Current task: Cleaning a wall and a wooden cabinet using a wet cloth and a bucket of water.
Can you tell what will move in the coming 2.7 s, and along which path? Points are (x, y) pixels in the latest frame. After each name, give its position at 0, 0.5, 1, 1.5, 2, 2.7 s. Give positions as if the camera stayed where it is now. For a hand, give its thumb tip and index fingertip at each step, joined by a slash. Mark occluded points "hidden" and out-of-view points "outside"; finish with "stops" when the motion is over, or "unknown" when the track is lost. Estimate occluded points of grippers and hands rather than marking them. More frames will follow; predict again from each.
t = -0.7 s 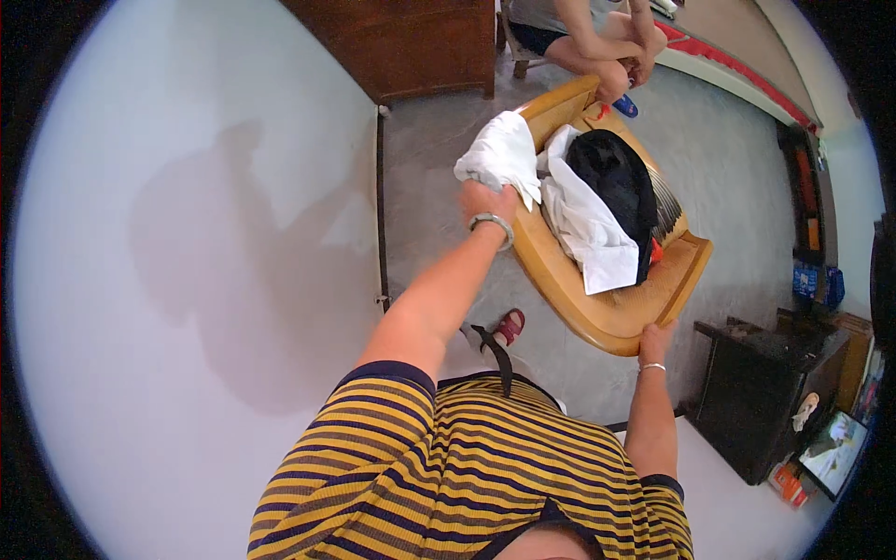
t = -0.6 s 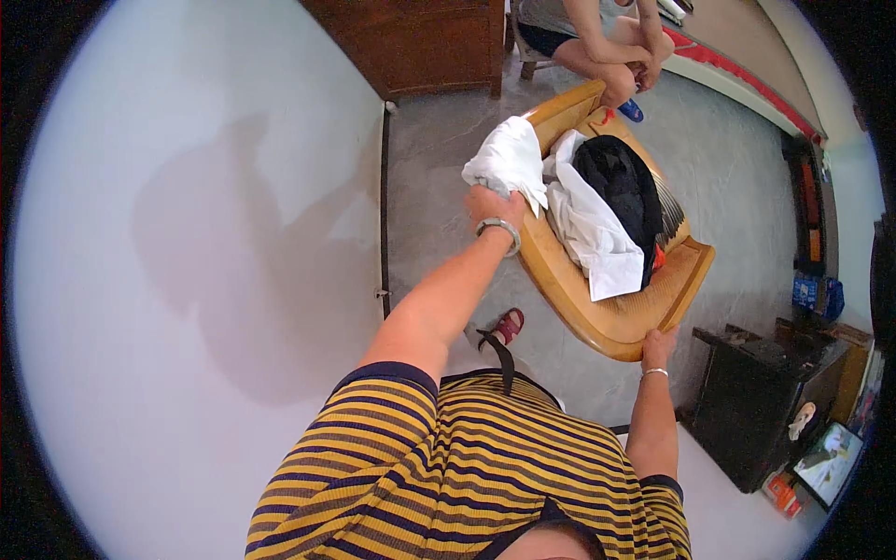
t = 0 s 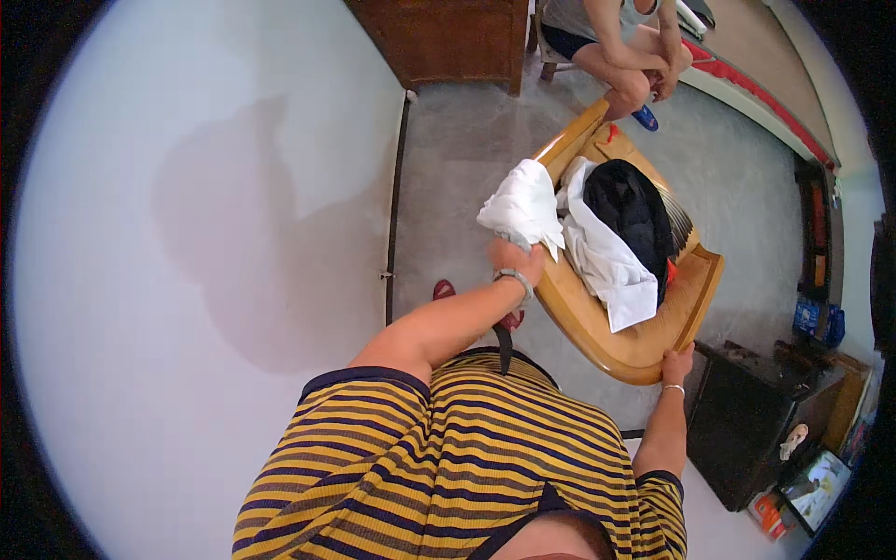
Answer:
light grey cleaning cloth: (514, 242) (488, 253) (398, 201) (412, 133) (451, 103) (484, 106)
left hand: (538, 246)/(507, 232) (510, 254)/(497, 254) (413, 181)/(416, 194) (416, 110)/(435, 123) (452, 84)/(463, 93) (417, 124)/(422, 130)
right hand: (672, 345)/(691, 335) (669, 342)/(691, 335) (489, 214)/(501, 180) (416, 134)/(429, 115) (468, 88)/(460, 90) (499, 100)/(498, 94)

